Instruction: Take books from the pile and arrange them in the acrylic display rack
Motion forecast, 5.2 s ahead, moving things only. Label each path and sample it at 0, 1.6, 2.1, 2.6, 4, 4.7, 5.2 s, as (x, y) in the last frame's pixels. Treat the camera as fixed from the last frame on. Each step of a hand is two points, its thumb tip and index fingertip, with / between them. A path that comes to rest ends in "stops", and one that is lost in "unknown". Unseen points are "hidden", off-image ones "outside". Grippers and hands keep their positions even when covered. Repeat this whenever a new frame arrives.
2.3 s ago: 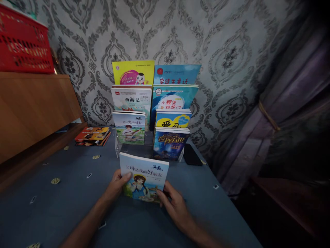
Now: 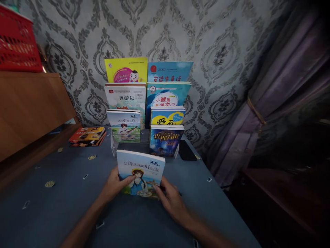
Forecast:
stack of light blue books with a girl in a straw hat on the cover: (140, 175) (122, 122) (123, 122) (125, 122) (125, 124) (127, 126) (127, 126)
left hand: (136, 175)/(134, 168) (115, 124)/(107, 119) (116, 126)/(108, 120) (118, 126)/(111, 125) (115, 129)/(113, 127) (113, 125)/(110, 109) (113, 123)/(111, 107)
right hand: (154, 185)/(151, 186) (135, 126)/(135, 126) (135, 129)/(134, 128) (138, 128)/(135, 121) (137, 129)/(138, 115) stops

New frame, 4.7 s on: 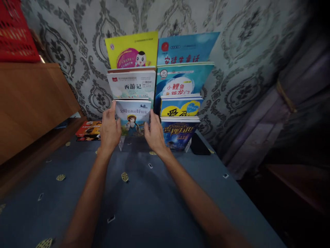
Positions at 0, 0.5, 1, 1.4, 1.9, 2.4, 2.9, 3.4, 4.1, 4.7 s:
left hand: (119, 119)/(115, 100) (119, 116)/(115, 99) (117, 118)/(111, 105) (117, 120)/(119, 112) (118, 121)/(120, 114) (118, 121)/(120, 115) (118, 122)/(121, 116) (118, 120)/(121, 114) (113, 122)/(117, 110) (108, 119)/(111, 108)
right hand: (146, 122)/(149, 106) (145, 123)/(147, 106) (144, 123)/(147, 108) (144, 123)/(147, 108) (144, 124)/(147, 109) (144, 124)/(148, 108) (144, 125)/(148, 108) (142, 128)/(148, 113) (144, 128)/(147, 114) (143, 130)/(146, 118)

